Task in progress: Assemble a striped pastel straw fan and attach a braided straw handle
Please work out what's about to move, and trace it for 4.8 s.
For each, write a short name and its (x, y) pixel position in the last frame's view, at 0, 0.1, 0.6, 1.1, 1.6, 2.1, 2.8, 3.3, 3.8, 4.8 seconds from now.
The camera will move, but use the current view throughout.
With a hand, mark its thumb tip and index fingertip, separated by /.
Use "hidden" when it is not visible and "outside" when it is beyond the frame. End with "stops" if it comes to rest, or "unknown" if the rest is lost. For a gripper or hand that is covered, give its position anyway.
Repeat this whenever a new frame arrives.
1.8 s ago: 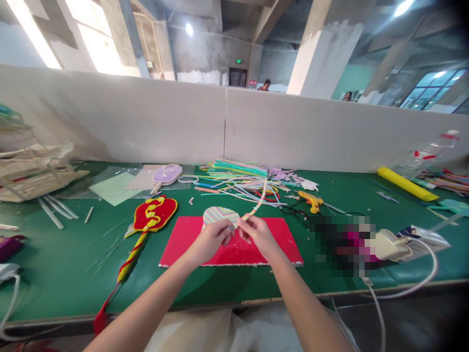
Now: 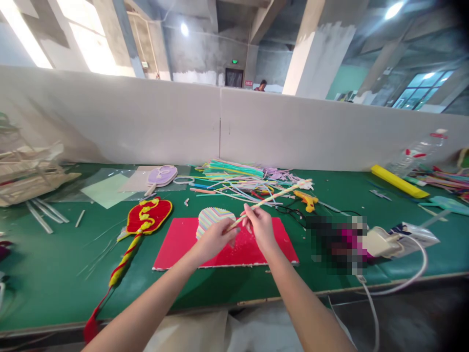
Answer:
braided pastel straw handle: (264, 201) (262, 203) (260, 200) (259, 202) (250, 206) (253, 204) (242, 214) (246, 218) (244, 216) (248, 215)
left hand: (240, 229)/(238, 232) (234, 227)/(234, 219) (238, 222)/(237, 234) (232, 228)/(231, 225) (228, 227)/(229, 235) (230, 227)/(231, 234) (228, 227)/(232, 225) (240, 225)/(239, 232) (236, 225)/(235, 228) unknown
right hand: (248, 205)/(244, 216) (248, 204)/(245, 216) (247, 204)/(243, 215) (247, 204)/(244, 216) (242, 206)/(239, 217) (240, 208)/(235, 220) (245, 208)/(237, 218) (253, 206)/(240, 213) (244, 207)/(236, 214) (241, 214)/(237, 223)

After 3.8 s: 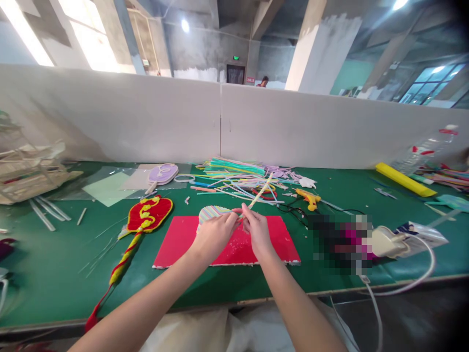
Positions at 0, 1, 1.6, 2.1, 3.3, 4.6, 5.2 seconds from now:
braided pastel straw handle: (244, 214) (248, 214) (252, 212) (251, 212) (243, 217) (240, 220) (242, 226)
right hand: (244, 206)/(236, 213) (240, 212)/(237, 222) (244, 212)/(240, 220) (243, 211)/(240, 219) (245, 211)/(239, 218) (246, 211)/(243, 217) (245, 213)/(243, 222)

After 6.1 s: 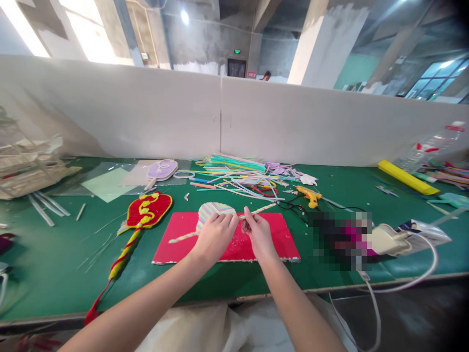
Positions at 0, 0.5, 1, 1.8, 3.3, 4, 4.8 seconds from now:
braided pastel straw handle: (224, 224) (226, 234) (219, 226) (218, 226) (218, 233) (210, 237) (242, 223)
left hand: (232, 224)/(233, 228) (240, 225)/(237, 230) (232, 225)/(232, 227) (235, 220)/(236, 225) (233, 227)/(235, 233) (231, 227)/(236, 232) (213, 232)/(215, 239)
right hand: (247, 209)/(247, 222) (246, 209)/(245, 219) (247, 210)/(248, 223) (249, 211)/(246, 218) (255, 209)/(250, 220) (250, 210)/(246, 220) (271, 207)/(270, 209)

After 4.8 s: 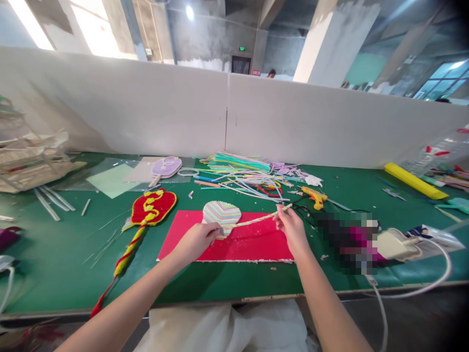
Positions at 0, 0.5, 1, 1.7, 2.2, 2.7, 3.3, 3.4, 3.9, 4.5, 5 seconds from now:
braided pastel straw handle: (248, 223) (236, 221) stops
striped pastel fan head: (221, 217) (222, 211) (220, 214) (219, 206) (220, 205) (219, 207) (216, 213) (216, 213) (219, 213) (216, 217) (214, 215)
yellow hot glue gun: (316, 197) (308, 191) (315, 193) (279, 197) (257, 222) (259, 221) (265, 222) (264, 225) (273, 214) (265, 207) (269, 209)
left hand: (219, 231)/(220, 239) (218, 225)/(221, 227) (209, 219)/(206, 216) (213, 210)/(210, 200) (212, 218)/(216, 213) (210, 219)/(215, 215) (209, 225)/(213, 221) (208, 225)/(211, 220) (217, 219)/(220, 205) (216, 219)/(217, 208) (204, 216)/(209, 204)
right hand: (278, 208)/(276, 209) (300, 192)/(303, 198) (315, 197)/(319, 196) (272, 208)/(286, 196) (254, 232)/(263, 220) (253, 229)/(267, 222) (261, 233)/(268, 223) (260, 238)/(267, 226) (270, 223)/(279, 214) (264, 217)/(265, 208) (212, 229)/(213, 224)

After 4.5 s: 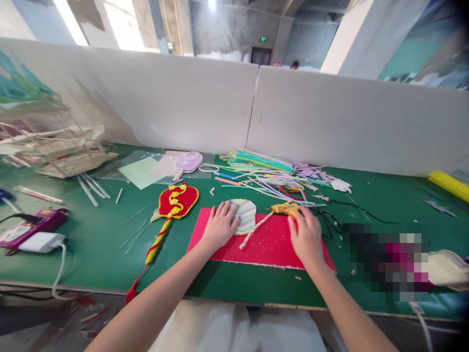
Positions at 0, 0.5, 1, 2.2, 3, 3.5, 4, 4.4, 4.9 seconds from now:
red and yellow tasseled fan: (174, 207) (174, 207) (194, 199) (196, 194) stops
thin silver wire: hidden hidden hidden (159, 197) (163, 167) (253, 204) (275, 205) (268, 205) (273, 206)
left hand: (238, 218)/(239, 206) (227, 214)/(232, 202) (206, 206)/(202, 197) (185, 192)/(183, 187) (171, 171)/(175, 167) (254, 208)/(257, 209) (209, 184)/(205, 190) (226, 195)/(227, 193) (243, 219)/(244, 224)
right hand: (289, 221)/(290, 211) (235, 228)/(236, 223) (235, 226)/(237, 223) (237, 226)/(237, 223) (236, 226)/(236, 222) (261, 203)/(252, 208) (293, 202)/(283, 206) (281, 201)/(270, 206) (291, 202)/(281, 203)

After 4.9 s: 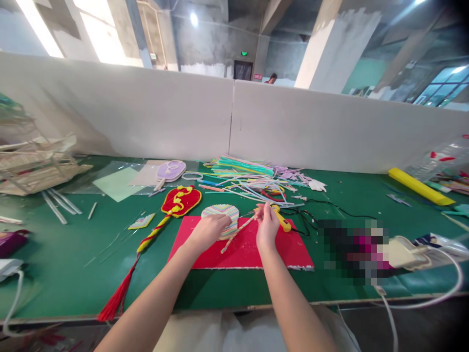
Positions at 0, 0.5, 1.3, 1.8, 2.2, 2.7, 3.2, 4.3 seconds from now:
thin silver wire: (253, 210) (240, 213) (232, 219) (232, 217) (229, 215) (218, 186) (190, 186) (182, 201)
thin silver wire: (102, 250) (102, 250) (127, 216) (148, 193) (159, 196) (177, 201) (125, 203) (143, 200)
left hand: (225, 225)/(226, 230) (169, 202)/(172, 205) (160, 208)/(152, 209) (155, 199)/(152, 200) unknown
right hand: (269, 205)/(260, 207) (246, 210)/(238, 215) (236, 215)/(230, 223) (234, 216)/(229, 224) (230, 214)/(224, 216) (219, 181)/(215, 191) (190, 187)/(188, 187) (182, 195)/(182, 206)

